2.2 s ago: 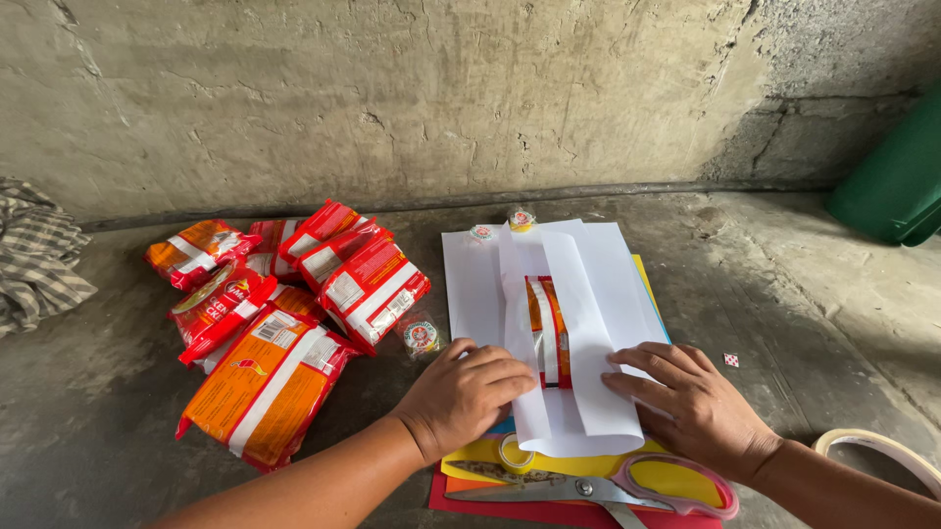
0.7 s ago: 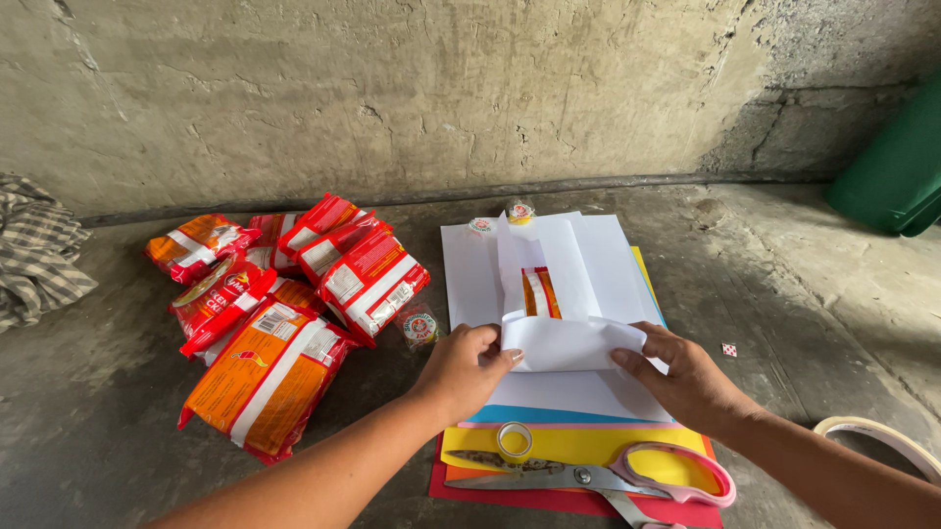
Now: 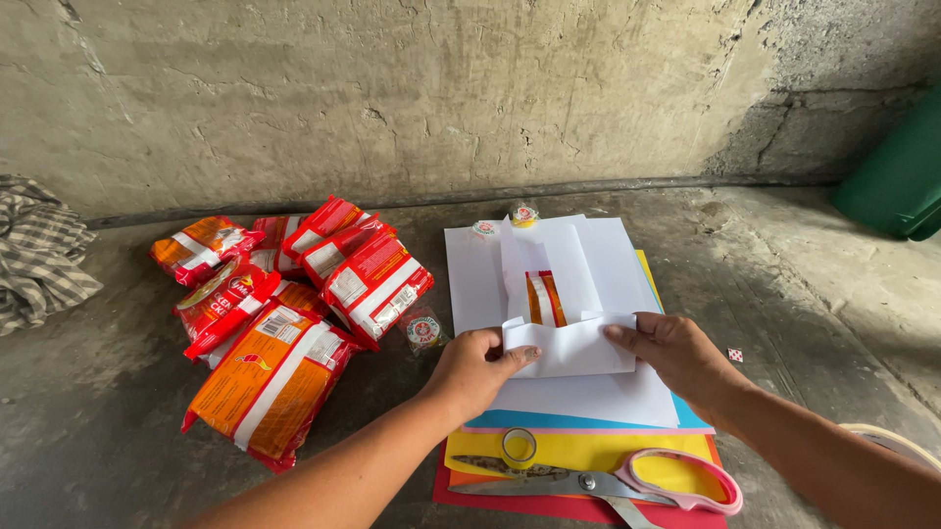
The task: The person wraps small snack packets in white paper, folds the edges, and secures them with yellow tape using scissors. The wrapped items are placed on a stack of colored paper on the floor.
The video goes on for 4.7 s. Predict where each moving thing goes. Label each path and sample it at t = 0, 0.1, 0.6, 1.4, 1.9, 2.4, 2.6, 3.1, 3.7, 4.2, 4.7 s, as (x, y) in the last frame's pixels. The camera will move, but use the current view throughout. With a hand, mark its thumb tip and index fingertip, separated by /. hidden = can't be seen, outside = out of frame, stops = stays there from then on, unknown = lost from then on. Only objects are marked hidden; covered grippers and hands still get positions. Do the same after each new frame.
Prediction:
left hand: (538, 350)/(529, 352) (533, 349)/(524, 365) (525, 329)/(516, 346) (516, 321)/(501, 325) (522, 345)/(493, 330) (526, 336)/(525, 339) (549, 364)/(537, 355) (533, 360)/(501, 351) (530, 346)/(517, 360) (524, 330)/(515, 343) (519, 327)/(514, 340)
right hand: (610, 334)/(605, 349) (607, 328)/(601, 348) (599, 331)/(599, 353) (595, 324)/(602, 347) (595, 324)/(604, 346) (597, 344)/(592, 338) (596, 350)/(600, 353) (602, 352)/(597, 352) (603, 345)/(599, 348) (600, 331)/(594, 335) (612, 327)/(604, 323)

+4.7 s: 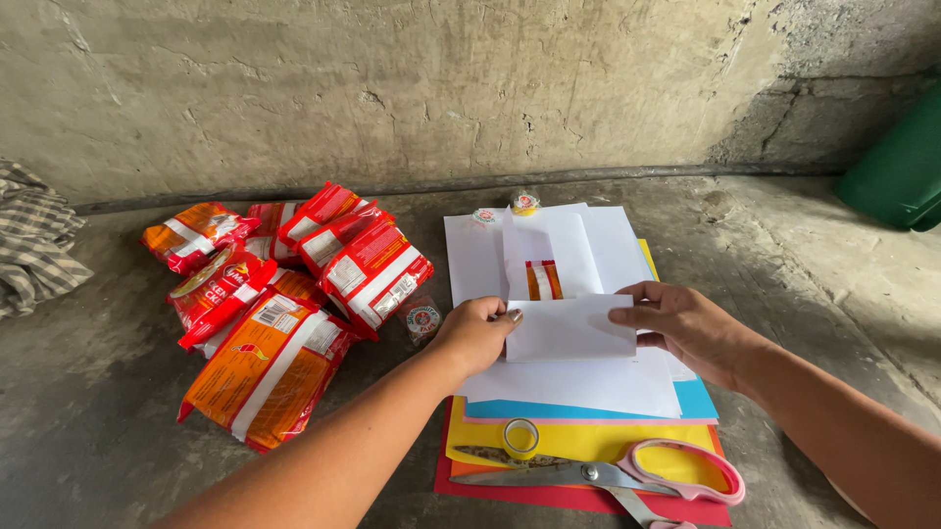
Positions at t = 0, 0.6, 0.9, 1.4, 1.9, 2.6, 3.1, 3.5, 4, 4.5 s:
white wrapping paper sheet: (566, 300) (565, 298) (566, 297) (568, 296) (565, 293) (559, 279) (560, 286) stops
left hand: (520, 314)/(515, 328) (520, 313)/(512, 328) (518, 311)/(503, 318) (540, 363)/(521, 341) (528, 335)/(515, 345) (524, 304)/(525, 320) (525, 319)/(517, 343) (523, 319)/(483, 303) (579, 372)/(584, 316) (580, 367)/(585, 315)
right hand: (615, 314)/(606, 311) (614, 313)/(611, 322) (607, 315)/(612, 324) (612, 310)/(616, 322) (625, 347)/(622, 329) (634, 304)/(624, 311) (618, 320)/(613, 332) (603, 316)/(618, 342) (606, 315)/(623, 342) (596, 314)/(615, 313)

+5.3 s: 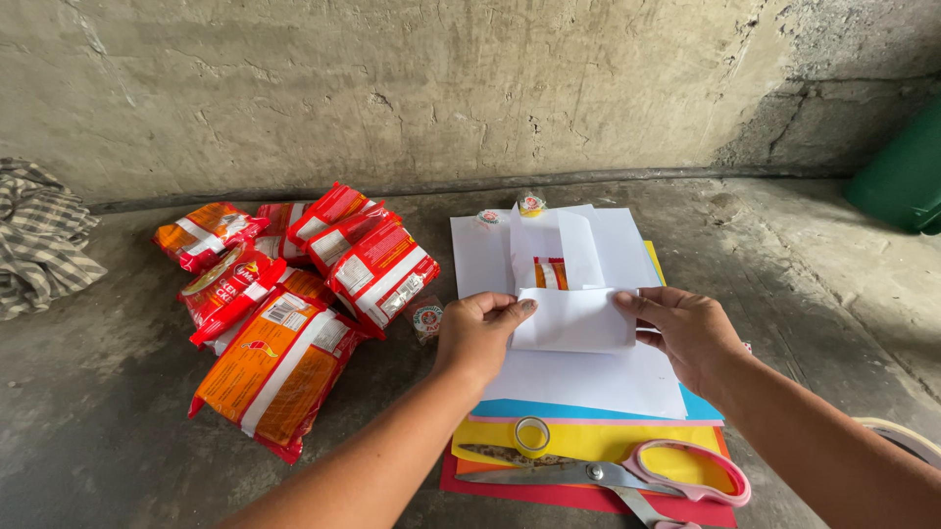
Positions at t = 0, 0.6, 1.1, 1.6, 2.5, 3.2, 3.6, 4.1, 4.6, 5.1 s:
left hand: (534, 305)/(528, 309) (540, 334)/(525, 335) (529, 314)/(533, 328) (525, 311)/(519, 307) (524, 289)/(530, 297) (577, 355)/(589, 306) (586, 360)/(585, 304) (582, 368)/(592, 306) (574, 362)/(589, 309) (568, 363)/(586, 301)
right hand: (623, 299)/(621, 301) (626, 295)/(620, 300) (622, 294)/(617, 298) (612, 298)/(614, 305) (611, 303)/(615, 308) (638, 283)/(626, 299) (626, 302)/(625, 319) (619, 308)/(623, 325) (612, 309)/(615, 289) (589, 349)/(596, 294)

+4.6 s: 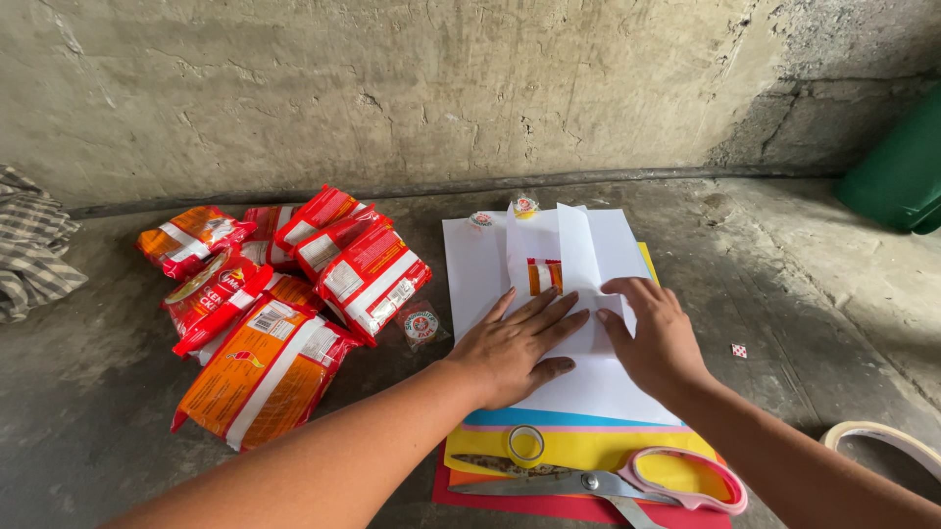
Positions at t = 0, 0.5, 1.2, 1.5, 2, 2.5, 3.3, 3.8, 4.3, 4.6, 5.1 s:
white wrapping paper sheet: (572, 284) (572, 285) (571, 285) (573, 281) (573, 288) (576, 324) (580, 344) stops
small yellow tape roll: (525, 445) (525, 445) (525, 445) (525, 445) (525, 445) (525, 445) (519, 441) (497, 365) (532, 272) (549, 256) (555, 251)
left hand: (566, 368)/(581, 314) (561, 369)/(577, 306) (564, 353)/(546, 286) (562, 352)/(548, 288) (561, 346)/(537, 270) (555, 388)/(507, 264) (515, 476)/(499, 435) (500, 376)/(470, 366) (534, 305)/(519, 266) (554, 286)/(535, 239) (558, 278)/(542, 242)
right hand: (604, 314)/(607, 293) (581, 355)/(588, 299) (575, 364)/(586, 298) (574, 364)/(587, 297) (576, 356)/(595, 286) (578, 360)/(601, 283) (574, 356)/(579, 302) (585, 342)/(579, 316) (594, 280)/(570, 254) (579, 269)/(562, 238) (587, 245)/(578, 241)

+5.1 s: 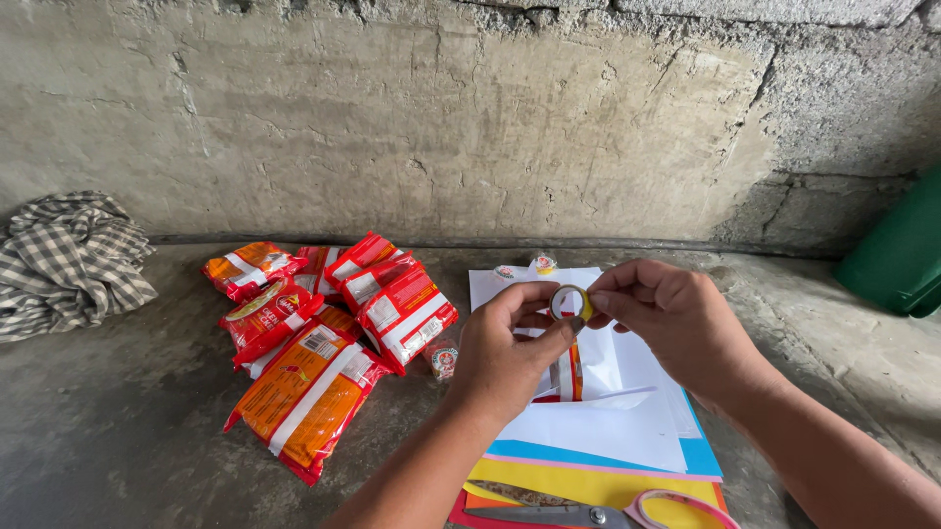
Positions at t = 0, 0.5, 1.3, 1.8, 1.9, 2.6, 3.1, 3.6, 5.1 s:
small yellow tape roll: (572, 304) (578, 319) (568, 369) (572, 377) (570, 382) (553, 380) (551, 376) (550, 372) (527, 374)
pink-handled scissors: (606, 516) (606, 516) (606, 516) (606, 516) (606, 516) (607, 518) (615, 509) (615, 512) (696, 410)
left hand: (575, 324)/(562, 295) (603, 333)/(573, 306) (596, 348)/(560, 327) (597, 364)/(596, 343) (599, 368)/(598, 344) (572, 365)/(570, 342) (564, 356)/(563, 339) (564, 353)/(561, 336) (548, 356)/(548, 329)
right hand: (600, 300)/(593, 297) (607, 302)/(606, 303) (608, 311)/(603, 320) (606, 315)/(604, 324) (609, 319)/(608, 328) (642, 525)/(662, 498) outside/(632, 473) outside/(635, 485) (754, 418)/(716, 442)

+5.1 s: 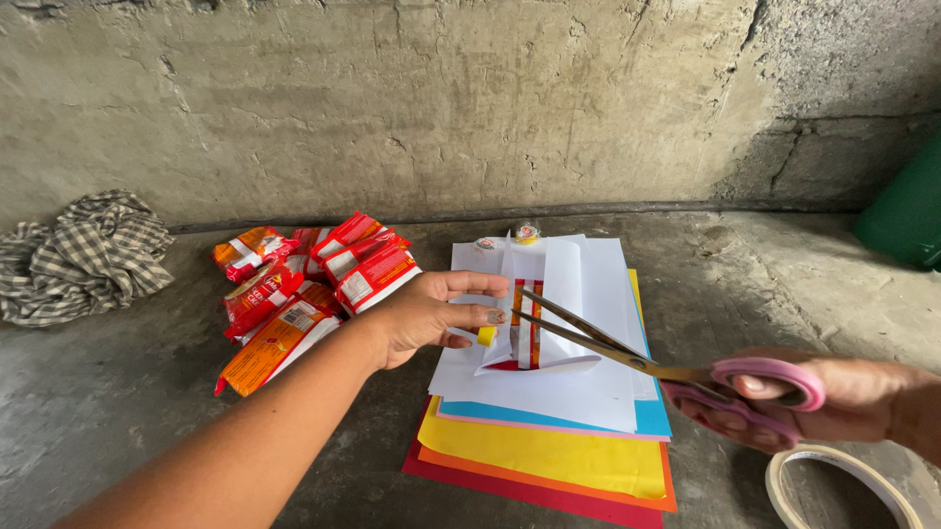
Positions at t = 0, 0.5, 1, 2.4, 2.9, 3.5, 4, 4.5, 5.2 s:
small yellow tape roll: (487, 335) (504, 340) (503, 344) (538, 364) (535, 370) (447, 344) hidden hidden hidden
pink-handled scissors: (647, 366) (626, 354) (630, 354) (646, 327) stops
left hand: (495, 316)/(505, 290) (515, 322)/(527, 295) (513, 326)/(522, 293) (558, 359)/(564, 321) (556, 365)/(555, 333) (464, 353)/(459, 335) (495, 388)/(490, 368) (506, 340)/(498, 339) (511, 329)/(501, 331)
right hand: (710, 373)/(684, 398) (714, 365)/(677, 394) (704, 383)/(691, 397) (574, 305)/(573, 295) (571, 320)/(568, 323) (596, 319)/(576, 313) (580, 390)/(577, 307) (577, 349)/(595, 298) (580, 321)/(601, 280)

